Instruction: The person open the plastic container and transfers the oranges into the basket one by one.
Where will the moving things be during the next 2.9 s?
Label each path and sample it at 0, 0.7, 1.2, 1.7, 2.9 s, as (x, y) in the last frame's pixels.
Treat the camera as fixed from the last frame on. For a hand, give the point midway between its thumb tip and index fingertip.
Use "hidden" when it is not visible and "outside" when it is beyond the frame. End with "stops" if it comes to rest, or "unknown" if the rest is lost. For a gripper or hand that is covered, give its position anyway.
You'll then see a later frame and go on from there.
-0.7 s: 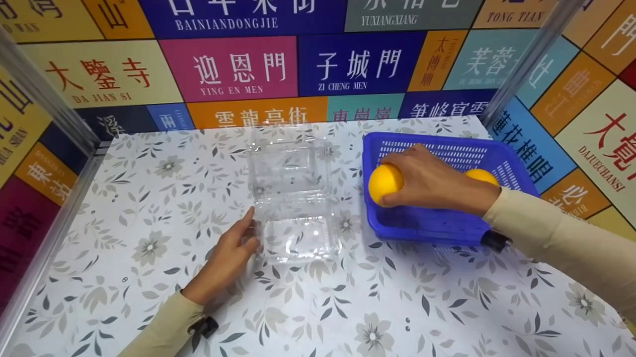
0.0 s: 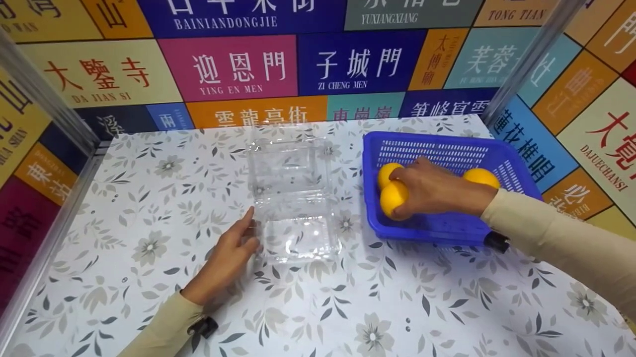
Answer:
orange: (396, 200) (407, 208) (413, 213) (414, 215) hidden
left hand: (261, 218) (261, 218) (261, 218) (261, 217) (257, 202)
right hand: (398, 193) (406, 203) (412, 209) (408, 207) (392, 186)

